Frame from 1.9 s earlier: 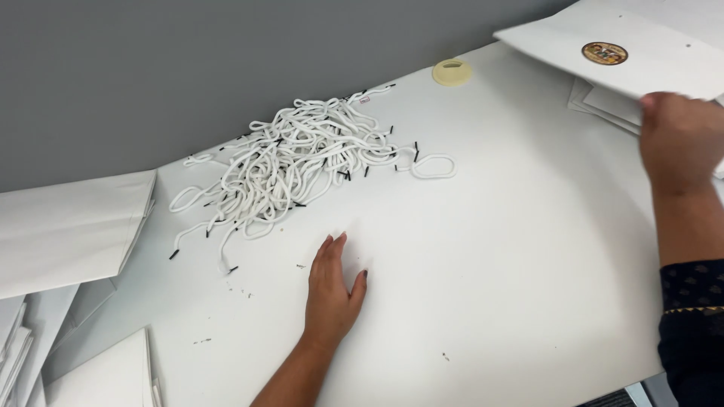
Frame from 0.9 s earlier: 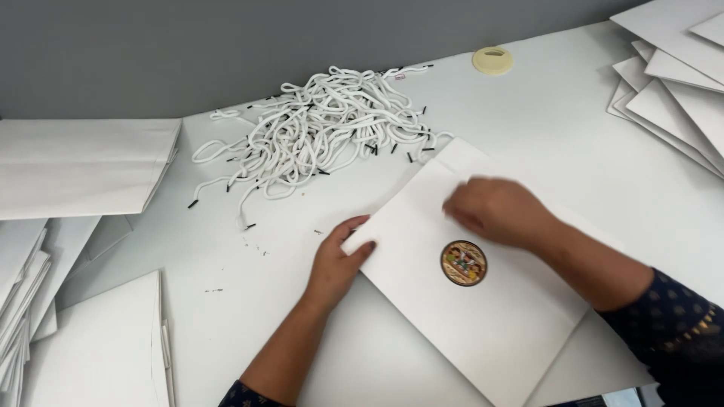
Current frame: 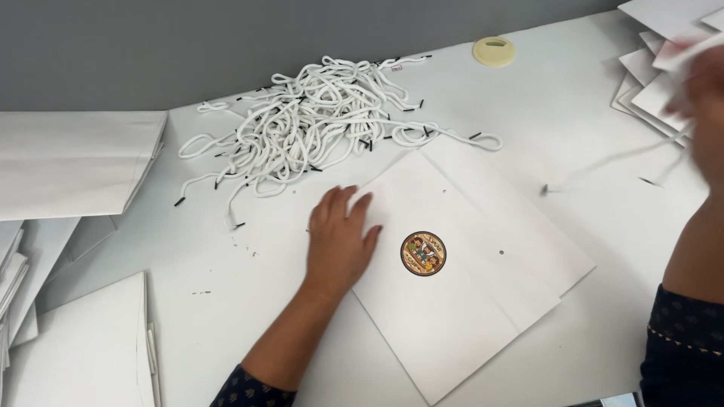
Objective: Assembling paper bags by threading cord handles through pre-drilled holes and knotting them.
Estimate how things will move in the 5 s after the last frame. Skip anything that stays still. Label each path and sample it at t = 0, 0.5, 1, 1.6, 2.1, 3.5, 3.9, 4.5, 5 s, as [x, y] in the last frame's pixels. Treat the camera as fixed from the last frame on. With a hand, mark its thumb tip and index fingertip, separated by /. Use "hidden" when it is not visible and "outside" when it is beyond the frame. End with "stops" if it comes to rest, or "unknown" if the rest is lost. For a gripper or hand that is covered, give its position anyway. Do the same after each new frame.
white paper bag with round logo: [455, 266] [445, 277] [425, 279] [423, 281] [417, 281] [411, 263] [414, 261] stops
white cord with black tips: [686, 119] [568, 154] [487, 202] [483, 204] [477, 210] [379, 249] [380, 251] [384, 252] [377, 253]
white cord with black tips: [645, 150] [582, 245] stops
left hand: [376, 229]/[366, 196] [467, 230]/[453, 214] [400, 242]/[385, 207] [399, 238]/[393, 210] [396, 227]/[397, 217] [442, 289]/[433, 291] [445, 293]/[436, 291] [434, 284]/[433, 267] [423, 281]/[415, 282]
right hand: [597, 124]/[585, 117] [558, 101]/[565, 95] [411, 213]/[404, 209] [412, 222]/[408, 216] [418, 225]/[399, 202] [443, 263]/[434, 221] [455, 289]/[450, 283] [465, 286]/[463, 282] [465, 276]/[466, 279]

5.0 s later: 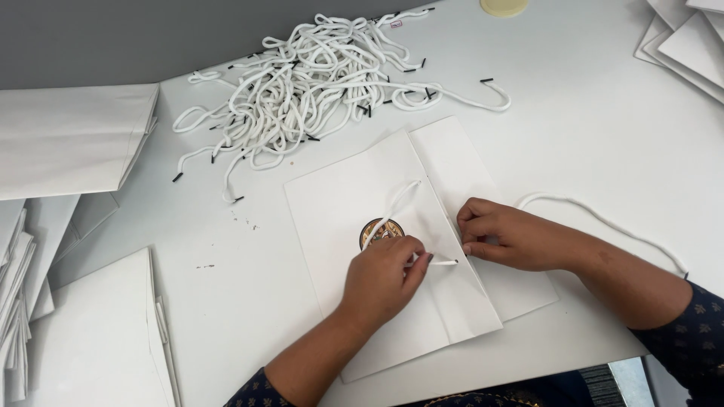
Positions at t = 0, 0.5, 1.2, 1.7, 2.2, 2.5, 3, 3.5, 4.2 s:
white cord with black tips: [377, 228] [355, 217] [302, 271] [396, 252] [402, 222] [400, 226] [400, 233] stops
left hand: [425, 257]/[417, 258] [348, 236]/[338, 236] [250, 313]/[239, 317] [383, 315]/[399, 291] [451, 264]/[446, 257] [440, 252]/[438, 241] [448, 263]/[451, 258] [446, 267]/[448, 258] [452, 271]/[449, 266]
right hand: [470, 252]/[471, 254] [460, 242]/[462, 244] [456, 242]/[458, 243] [462, 240]/[457, 241] [467, 240]/[461, 241] [467, 240]/[462, 241] [466, 239]/[462, 241] [466, 240]/[460, 242] [467, 245]/[461, 244]

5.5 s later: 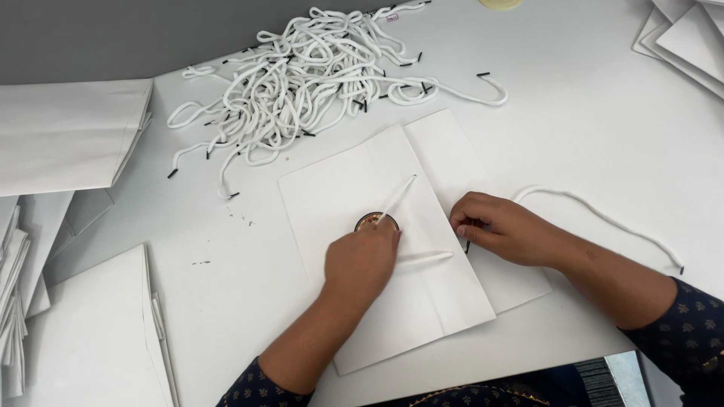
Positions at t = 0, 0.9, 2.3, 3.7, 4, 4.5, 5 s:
white cord with black tips: [376, 232] [334, 240] stops
white cord with black tips: [602, 216] [602, 216] [602, 216] [514, 167] [402, 162] [434, 177] [464, 192]
left hand: [398, 235]/[384, 240] [400, 193]/[390, 209] [423, 228]/[386, 211] [417, 225]/[407, 193] [414, 226]/[408, 195] [414, 225]/[402, 191] [411, 225]/[406, 195]
right hand: [459, 230]/[456, 233] [427, 212]/[398, 209] [431, 240]/[412, 218] [484, 179]/[479, 173] [404, 167]/[401, 160] [414, 187]/[413, 176] [415, 148]/[403, 145]

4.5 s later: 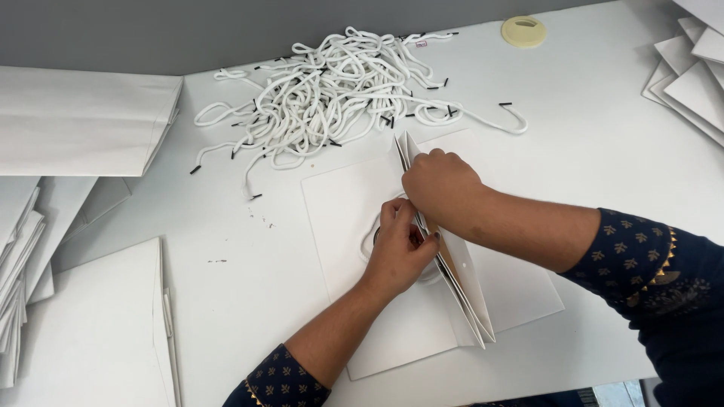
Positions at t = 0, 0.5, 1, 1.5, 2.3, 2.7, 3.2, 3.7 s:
white cord with black tips: [460, 193] [486, 210] [531, 101] [603, 162] [476, 221] [470, 217] [476, 219] [486, 221]
right hand: [436, 202]/[435, 191] [440, 164]/[428, 160] [558, 101]/[554, 104] [723, 124]/[721, 123] [465, 265]/[457, 263] [461, 271]/[458, 256] [469, 265]/[449, 254] [476, 277]/[457, 273]

